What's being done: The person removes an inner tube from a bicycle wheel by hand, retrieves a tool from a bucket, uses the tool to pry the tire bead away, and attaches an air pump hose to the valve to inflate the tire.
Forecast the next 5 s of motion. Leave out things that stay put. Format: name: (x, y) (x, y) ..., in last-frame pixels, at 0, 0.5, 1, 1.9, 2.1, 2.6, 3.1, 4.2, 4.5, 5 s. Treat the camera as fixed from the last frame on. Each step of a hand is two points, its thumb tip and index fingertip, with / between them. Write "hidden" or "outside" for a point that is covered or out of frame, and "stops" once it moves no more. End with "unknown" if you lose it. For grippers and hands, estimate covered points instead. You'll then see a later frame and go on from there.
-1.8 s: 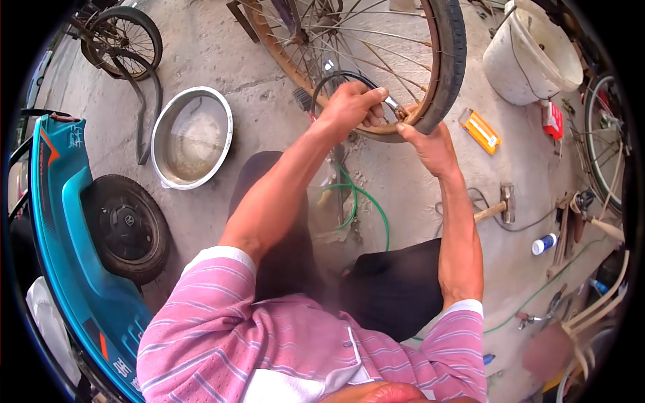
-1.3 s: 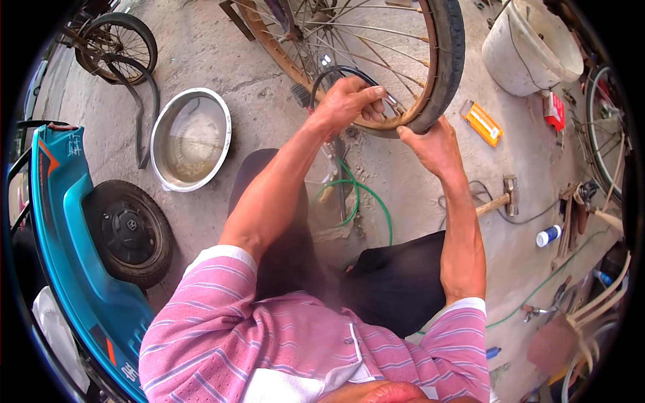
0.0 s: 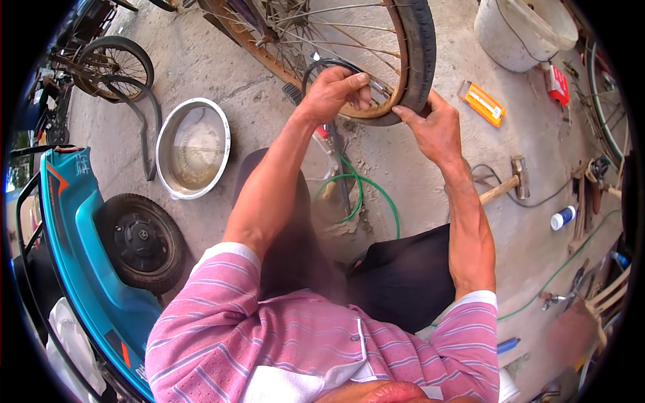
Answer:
air inflator with black hose and red handle: (324, 62) (321, 63) (319, 67) (316, 67) (315, 69) (313, 70) (313, 68) (317, 73) (319, 72) (309, 66)
left hand: (366, 75)/(368, 91) (370, 80)/(367, 99) (369, 74)/(377, 92) (370, 76)/(375, 90) (371, 76)/(374, 89) (370, 74)/(377, 95) (368, 73)/(375, 94) (326, 117)/(318, 127) (324, 120)/(324, 125) (312, 119)/(309, 124)
right hand: (397, 110)/(406, 97) (395, 113)/(401, 97) (399, 109)/(406, 96) (401, 109)/(410, 108) (402, 109)/(411, 108) (401, 107)/(414, 97) (380, 86)/(393, 78) (380, 93)/(392, 86) stops

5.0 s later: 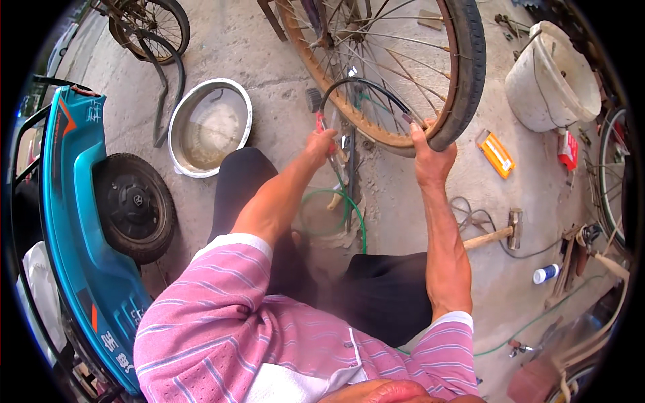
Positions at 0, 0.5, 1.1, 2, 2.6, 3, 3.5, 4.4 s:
air inflator with black hose and red handle: (350, 80) (354, 84) (351, 85) (352, 89) (356, 94) (361, 95) (361, 94) (349, 101)
rusty spoked wheel with tire: (378, 50) (376, 44) (373, 32) (377, 33) (372, 35) stops
left hand: (335, 130)/(331, 134) (341, 135)/(338, 139) (345, 136)/(343, 141) (348, 137)/(346, 143) (346, 141)/(340, 147) (393, 117)/(395, 124) (404, 109)/(407, 116) (374, 109)/(372, 120)
right hand: (414, 126)/(425, 123) (415, 128)/(427, 123) (417, 126)/(428, 122) (419, 127)/(430, 122) (416, 126)/(427, 121) (414, 127)/(425, 124) (417, 125)/(425, 124) (463, 125)/(445, 107)

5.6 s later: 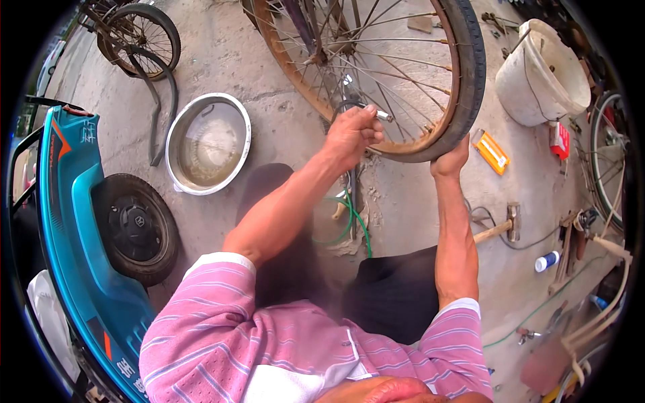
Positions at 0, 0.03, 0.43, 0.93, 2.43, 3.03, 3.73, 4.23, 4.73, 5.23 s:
air inflator with black hose and red handle: (351, 104) (350, 105) (299, 127) (348, 83) (367, 91) (363, 91) (354, 97) (342, 91) (331, 79) (344, 100)
rusty spoked wheel with tire: (365, 52) (364, 52) (371, 59) (374, 57) (377, 61) (375, 59) (371, 60) (396, 38) (392, 43) (398, 48)
left hand: (371, 106)/(373, 118) (369, 107)/(370, 118) (278, 109)/(292, 119) (392, 102)/(393, 110) (419, 113)/(418, 120) (420, 111)/(425, 120) (325, 105)/(322, 112) (323, 127)/(318, 129) (318, 121)/(314, 126) (328, 136)/(325, 144)
right hand: (460, 128)/(445, 113) (461, 127)/(446, 111) (467, 123)/(454, 109) (463, 126)/(452, 111) (469, 134)/(454, 117) (428, 123)/(442, 118) (428, 122)/(437, 117) (423, 122)/(433, 115) stops

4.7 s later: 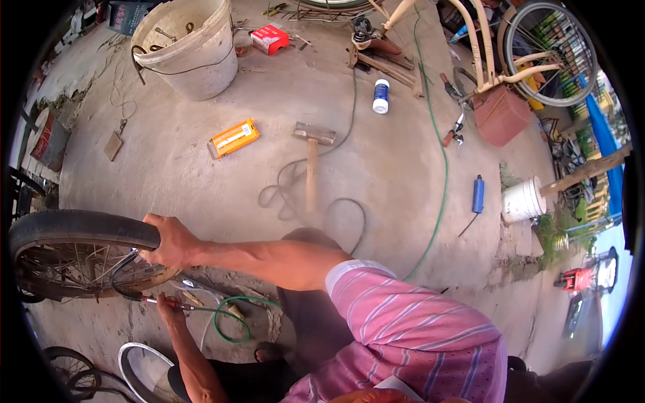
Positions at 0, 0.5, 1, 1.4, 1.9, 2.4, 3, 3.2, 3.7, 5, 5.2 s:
air inflator with black hose and red handle: (119, 282) (137, 278) (135, 267) (142, 258) (125, 278) (124, 278) (125, 282) (127, 284) (128, 288) (139, 271) (138, 273)
rusty spoked wheel with tire: (86, 254) (89, 251) (81, 255) (83, 253) (91, 268) (92, 269) (94, 268) stops
left hand: (160, 291)/(163, 296) (175, 288)/(181, 292) (141, 266)/(153, 259) (137, 261)/(147, 251) (142, 251)/(152, 251) (140, 254)/(152, 251) (149, 253)/(159, 252) (152, 252)/(164, 256) (154, 255)/(163, 252) (175, 285)/(177, 288) (175, 285)/(178, 285)
right hand: (146, 254)/(148, 231) (148, 251)/(150, 229) (147, 252)/(147, 233) (150, 253)/(151, 235) (156, 263)/(148, 245) (139, 195)/(130, 236) (133, 248)/(135, 256) (131, 263)/(132, 251) (137, 266)/(137, 252) (139, 277)/(143, 262) (141, 277)/(143, 264)

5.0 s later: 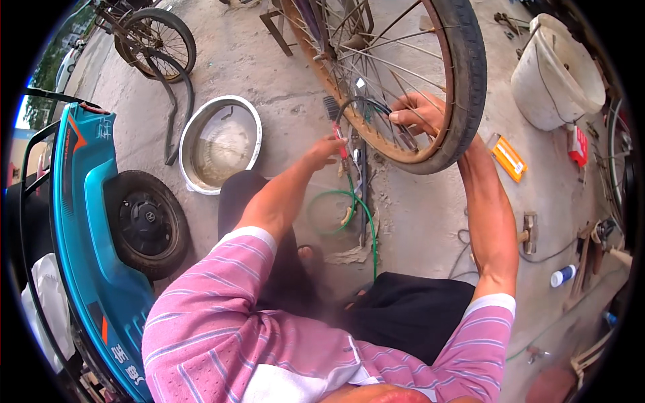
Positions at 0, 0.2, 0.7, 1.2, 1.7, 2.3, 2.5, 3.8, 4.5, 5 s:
air inflator with black hose and red handle: (355, 99) (352, 99) (353, 98) (352, 100) (359, 107) (365, 110) (370, 110) (378, 170) (345, 105) (345, 105)
rusty spoked wheel with tire: (378, 60) (378, 60) (378, 60) (378, 60) (378, 60) (370, 48) (372, 46) (376, 52) (385, 63) (382, 62)
left hand: (344, 140)/(336, 141) (344, 139)/(341, 142) (344, 140)/(341, 144) (343, 143)/(341, 147) (349, 154)/(339, 161) (403, 132)/(402, 138) (408, 129)/(407, 135) (418, 264)/(413, 265) (422, 276)/(421, 277) (337, 139)/(333, 141)
right hand: (391, 114)/(394, 110) (391, 116)/(392, 110) (392, 115)/(391, 110) (391, 116)/(392, 111) (396, 112)/(398, 109) (459, 119)/(432, 116) (478, 132)/(450, 119) (499, 103)/(475, 91) (488, 117)/(470, 109) (480, 114)/(462, 106)

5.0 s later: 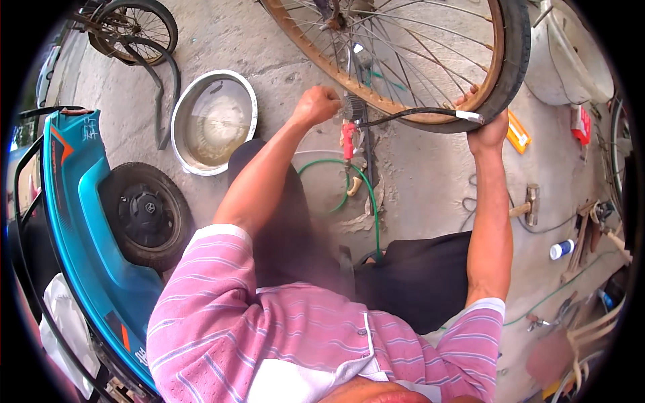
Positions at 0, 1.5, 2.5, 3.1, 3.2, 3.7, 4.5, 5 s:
rusty spoked wheel with tire: (393, 32) (401, 6) (404, 8) (398, 9) outside (384, 3) (385, 17) (388, 18)
left hand: (342, 108)/(338, 110) (427, 105)/(426, 106) (427, 101)/(420, 106) (428, 105)/(428, 104) (426, 105)/(426, 105) (439, 110)/(438, 111) stops
right hand: (494, 92)/(475, 82) (487, 86)/(461, 83) (484, 86)/(459, 89) (483, 86)/(459, 88) (480, 84)/(457, 83) (487, 96)/(467, 94) stops

